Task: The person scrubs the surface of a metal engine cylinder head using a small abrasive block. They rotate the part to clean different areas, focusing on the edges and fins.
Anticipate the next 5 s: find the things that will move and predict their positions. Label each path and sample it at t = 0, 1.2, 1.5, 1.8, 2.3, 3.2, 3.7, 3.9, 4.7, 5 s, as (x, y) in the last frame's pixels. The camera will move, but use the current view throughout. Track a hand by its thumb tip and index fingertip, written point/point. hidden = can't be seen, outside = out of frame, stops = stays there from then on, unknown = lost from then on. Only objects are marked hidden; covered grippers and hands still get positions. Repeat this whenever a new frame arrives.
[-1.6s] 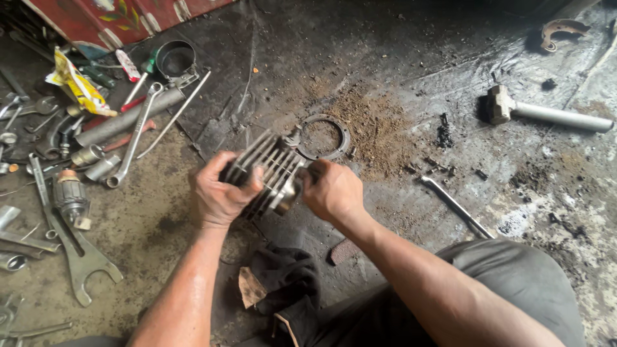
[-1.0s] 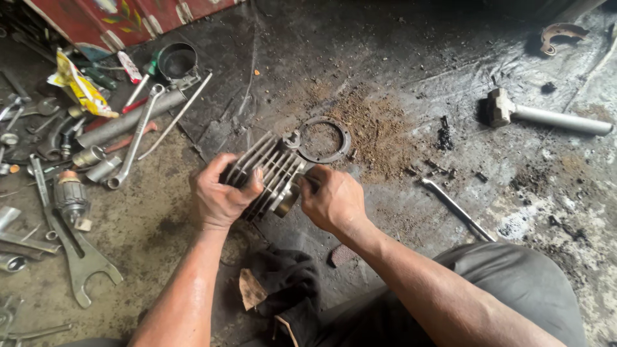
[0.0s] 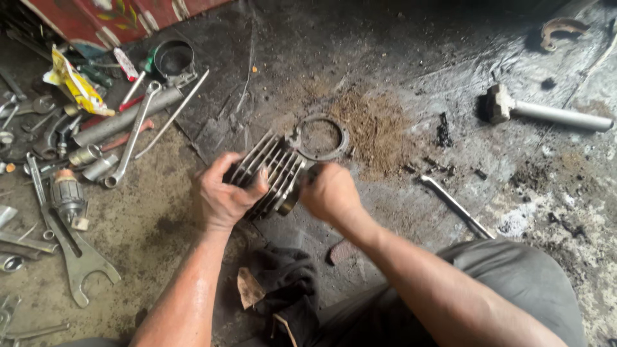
finned metal engine cylinder: (269, 174) (254, 169) (256, 170) (254, 169) (254, 172) (256, 171) (257, 170) stops
black rag with tan patch: (279, 287) (289, 202) (312, 176) (269, 220) (280, 216) (287, 294) stops
flat metal scraper blade: (306, 172) (330, 192) (339, 199) (339, 199) (339, 199) (324, 165) (307, 171) stops
left hand: (267, 169)/(249, 165) (243, 157)/(232, 160) (244, 158)/(233, 161) (242, 156)/(232, 159) (244, 161)/(232, 165) (244, 161)/(234, 165) (246, 158)/(238, 161) (246, 159)/(238, 160) (253, 159)/(240, 162) (252, 158)/(240, 163)
right hand: (306, 173)/(308, 191) (296, 178)/(291, 160) (321, 154)/(322, 148) (277, 218)/(262, 221) (283, 231)/(286, 214) (320, 173)/(317, 148) (308, 175)/(315, 176) (313, 169)/(307, 166) (305, 169)/(307, 173) (304, 171)/(303, 177)

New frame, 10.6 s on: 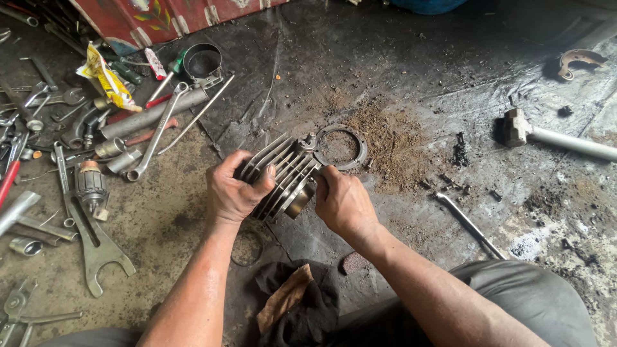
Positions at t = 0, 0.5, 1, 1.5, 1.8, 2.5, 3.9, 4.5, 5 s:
finned metal engine cylinder: (279, 177) (283, 181) (282, 182) (279, 180) (281, 181) (283, 183) (284, 166) (294, 167) (292, 165)
flat metal scraper blade: (319, 173) (324, 180) (325, 175) (321, 180) (322, 181) (323, 184) (397, 223) stops
reddish-brown abrasive piece: (355, 263) (355, 263) (355, 263) (355, 263) (355, 263) (355, 263) (337, 193) (322, 169) (321, 169)
left hand: (273, 168)/(261, 169) (280, 171)/(262, 170) (279, 175)/(262, 173) (276, 173)/(260, 171) (278, 174)/(263, 167) (278, 177)/(263, 171) (283, 165)/(264, 144) (301, 154)/(279, 122) (298, 154)/(281, 128)
right hand: (322, 178)/(324, 186) (316, 183)/(317, 189) (323, 178)/(323, 179) (318, 183)/(314, 187) (318, 180)/(318, 183) (321, 183)/(317, 182) (337, 173)/(335, 168) (324, 152)/(325, 154) (322, 157)/(321, 155)

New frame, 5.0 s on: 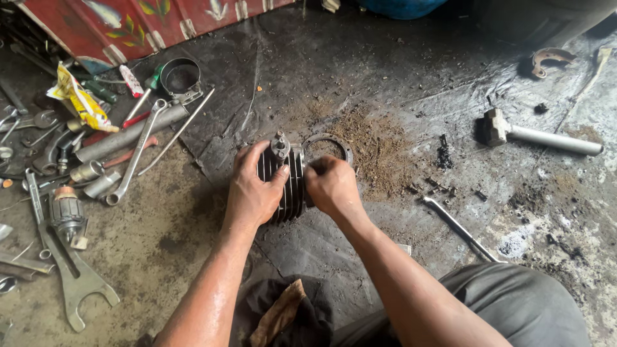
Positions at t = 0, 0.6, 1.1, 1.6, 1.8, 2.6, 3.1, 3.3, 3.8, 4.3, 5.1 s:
reddish-brown abrasive piece: (309, 188) (312, 206) (311, 202) (308, 182) (310, 202) (337, 221) (310, 195) (310, 187) (310, 198) (311, 189) (311, 197)
right hand: (310, 171)/(308, 170) (314, 185)/(311, 185) (311, 177)/(312, 174) (311, 168)/(312, 167) (312, 175)/(312, 174) (327, 212)/(330, 221) (307, 178)/(308, 178) (309, 174)/(310, 174) (311, 178)/(314, 179) (308, 168)/(308, 169) (308, 176)/(310, 177)

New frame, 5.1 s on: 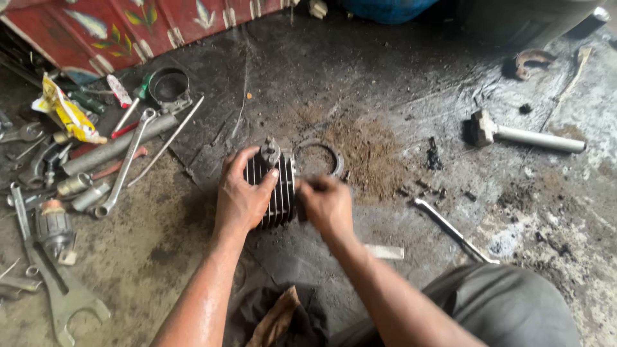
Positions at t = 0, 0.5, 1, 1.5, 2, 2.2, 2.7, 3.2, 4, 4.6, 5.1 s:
black rag with tan patch: (279, 315) (279, 315) (279, 315) (279, 315) (271, 311) (297, 301) (290, 222) (296, 199) (281, 274) (270, 318) (270, 318)
flat metal scraper blade: (385, 252) (385, 252) (385, 252) (385, 252) (385, 252) (385, 252) (385, 252) (385, 252) (385, 252) (369, 256) (354, 235)
reddish-brown abrasive piece: (302, 203) (303, 207) (298, 188) (298, 189) (322, 234) (332, 252) (354, 294) stops
right hand: (299, 181)/(301, 182) (301, 189)/(303, 191) (300, 166)/(301, 169) (295, 167)/(301, 173) (283, 325)/(284, 302) (317, 279)/(301, 267) (306, 224)/(302, 212) (299, 222)/(296, 177) (306, 304)/(304, 302) (381, 254)/(383, 250) (344, 220)/(342, 225)

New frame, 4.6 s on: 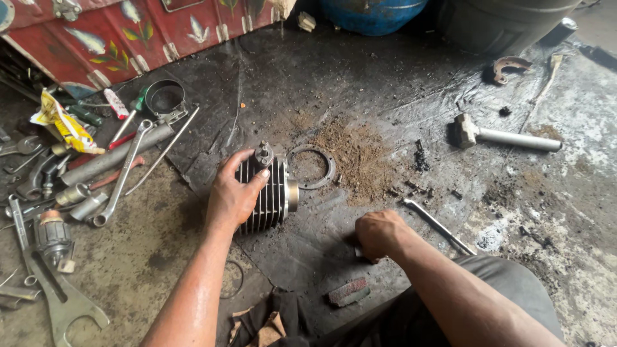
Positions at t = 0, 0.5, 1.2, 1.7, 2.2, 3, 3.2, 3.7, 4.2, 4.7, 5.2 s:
flat metal scraper blade: (361, 252) (345, 229) (294, 176) (294, 173) (295, 181) (295, 173) (293, 172) (293, 182) (294, 184) (296, 178) (296, 187)
right hand: (373, 251)/(375, 247) (336, 218)/(334, 224) (299, 177)/(298, 178) (289, 180)/(291, 177) (294, 181)/(294, 185) (295, 181)/(292, 179) (290, 177)/(293, 181) (294, 176)/(295, 178) (294, 184)/(296, 190) (292, 174)/(295, 176) (291, 201)/(290, 203)

